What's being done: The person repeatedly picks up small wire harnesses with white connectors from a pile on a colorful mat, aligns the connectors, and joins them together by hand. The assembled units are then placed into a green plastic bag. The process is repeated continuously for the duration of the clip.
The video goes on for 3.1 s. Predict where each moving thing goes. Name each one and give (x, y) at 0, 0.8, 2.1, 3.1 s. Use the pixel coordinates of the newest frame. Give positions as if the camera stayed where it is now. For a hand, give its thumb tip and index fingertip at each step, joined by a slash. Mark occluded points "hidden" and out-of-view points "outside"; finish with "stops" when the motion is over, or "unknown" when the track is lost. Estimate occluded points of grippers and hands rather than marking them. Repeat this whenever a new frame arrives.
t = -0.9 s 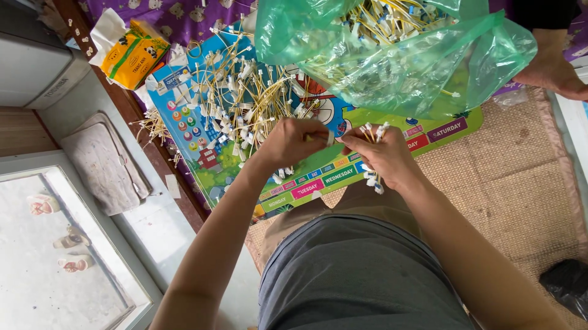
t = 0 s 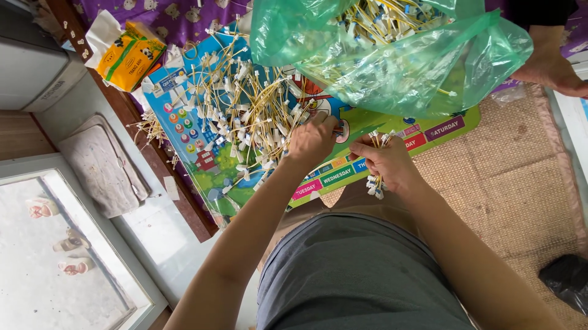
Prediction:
bundle of yellow wire harnesses: (378, 165) (361, 168) (372, 168) (397, 147)
yellow wire harness with white connector: hidden (341, 141) (337, 152) (382, 165)
left hand: (332, 133)/(333, 129) (333, 140)/(340, 133) (338, 158)/(341, 142) (259, 111)/(265, 103)
right hand: (347, 146)/(351, 149) (345, 138)/(339, 137) (347, 146)/(342, 150) (385, 114)/(382, 119)

